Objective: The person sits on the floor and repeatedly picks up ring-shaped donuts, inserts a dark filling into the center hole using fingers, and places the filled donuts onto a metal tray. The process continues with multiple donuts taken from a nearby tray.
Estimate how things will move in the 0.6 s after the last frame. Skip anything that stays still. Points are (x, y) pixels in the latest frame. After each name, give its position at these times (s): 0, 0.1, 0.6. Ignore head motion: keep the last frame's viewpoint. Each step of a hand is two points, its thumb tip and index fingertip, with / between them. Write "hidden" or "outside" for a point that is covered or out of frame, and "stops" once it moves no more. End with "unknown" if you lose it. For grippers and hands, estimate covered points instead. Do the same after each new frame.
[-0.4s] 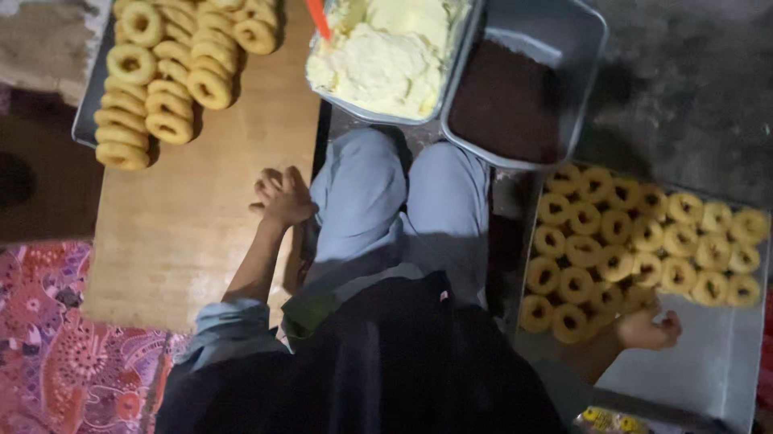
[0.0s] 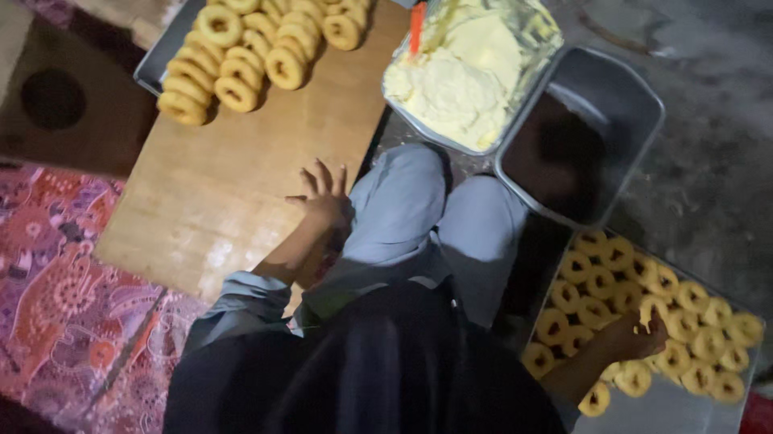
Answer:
left hand: (347, 219)/(345, 168) (346, 221)/(347, 173) (318, 228)/(326, 198)
right hand: (647, 310)/(663, 312) (639, 297)/(657, 298) (621, 272)/(631, 269)

